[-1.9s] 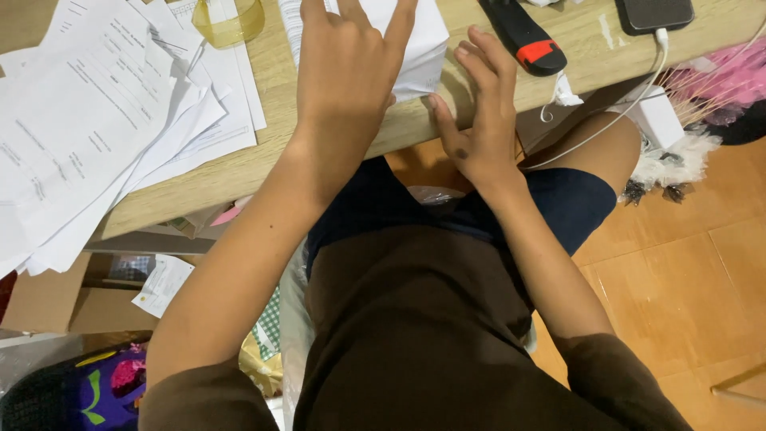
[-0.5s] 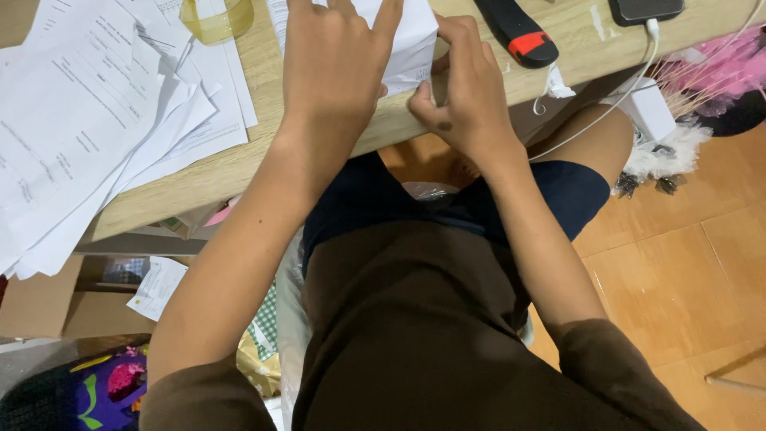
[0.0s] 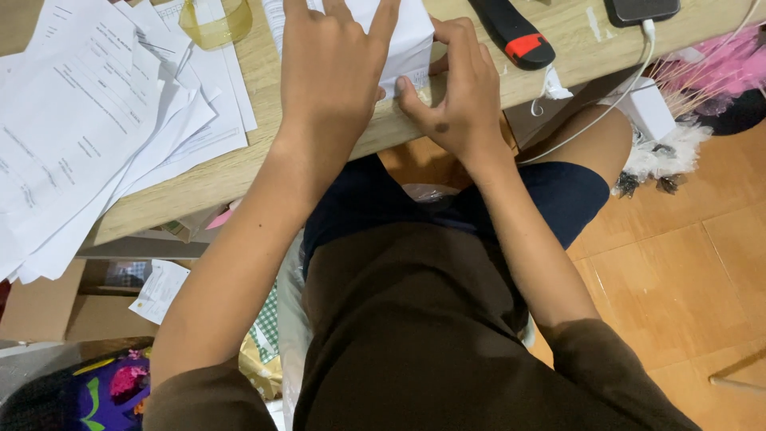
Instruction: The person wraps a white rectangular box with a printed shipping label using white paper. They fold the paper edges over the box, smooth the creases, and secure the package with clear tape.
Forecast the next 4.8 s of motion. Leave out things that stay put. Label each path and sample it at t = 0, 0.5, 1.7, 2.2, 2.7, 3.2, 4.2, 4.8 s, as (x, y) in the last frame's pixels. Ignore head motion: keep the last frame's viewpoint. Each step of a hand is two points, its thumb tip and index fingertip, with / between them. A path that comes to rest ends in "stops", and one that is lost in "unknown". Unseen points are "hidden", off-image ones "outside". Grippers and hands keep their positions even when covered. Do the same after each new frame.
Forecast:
piece of clear tape: hidden hidden hidden hidden (503, 37) (392, 79) (393, 79) (397, 83)
left hand: (381, 86)/outside (380, 79)/outside (343, 29)/outside (389, 78)/outside (391, 78)/outside (373, 65)/outside (398, 80)/outside (399, 77)/outside

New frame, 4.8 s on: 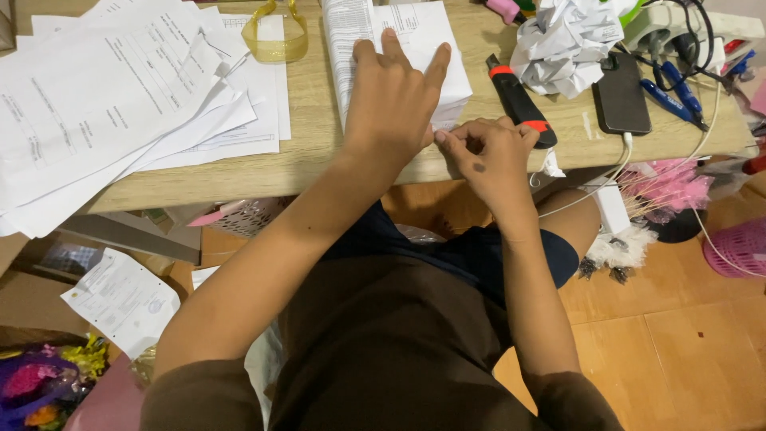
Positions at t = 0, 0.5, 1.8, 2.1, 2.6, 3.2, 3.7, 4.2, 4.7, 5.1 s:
piece of clear tape: hidden hidden hidden hidden hidden hidden hidden hidden (452, 162) (428, 148)
left hand: (434, 130)/(448, 41) (432, 127)/(447, 41) (395, 122)/(445, 46) (408, 116)/(441, 49) (408, 112)/(442, 51) (412, 125)/(443, 54) (403, 119)/(443, 55) (414, 122)/(444, 52) (415, 135)/(444, 56) (420, 142)/(443, 54)
right hand: (436, 132)/(445, 155) (441, 132)/(459, 158) (516, 107)/(507, 111) unknown

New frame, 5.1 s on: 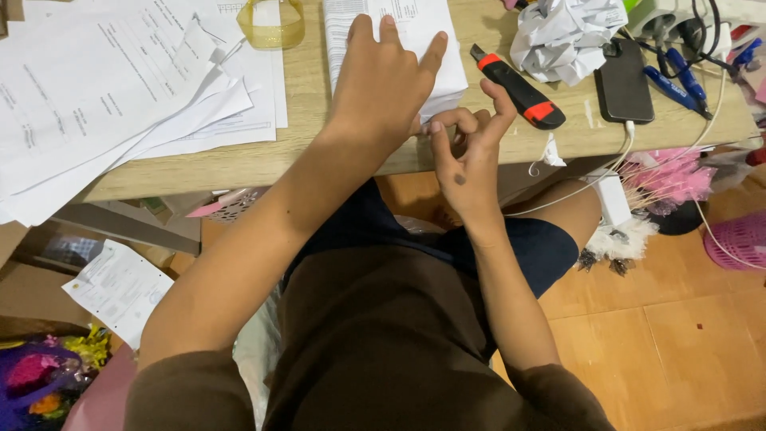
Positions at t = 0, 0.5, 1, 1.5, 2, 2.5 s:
piece of clear tape: (429, 127) (426, 120) (424, 116) (427, 125) (419, 115) (424, 111)
left hand: (421, 123)/(445, 32) (422, 118)/(444, 34) (422, 113)/(441, 31) (416, 121)/(443, 29) (412, 117)/(443, 27) (409, 110)/(424, 29)
right hand: (438, 122)/(476, 87) (430, 118)/(482, 80) (427, 110)/(490, 70) (427, 122)/(494, 69) (414, 112)/(439, 55) (417, 104)/(435, 72)

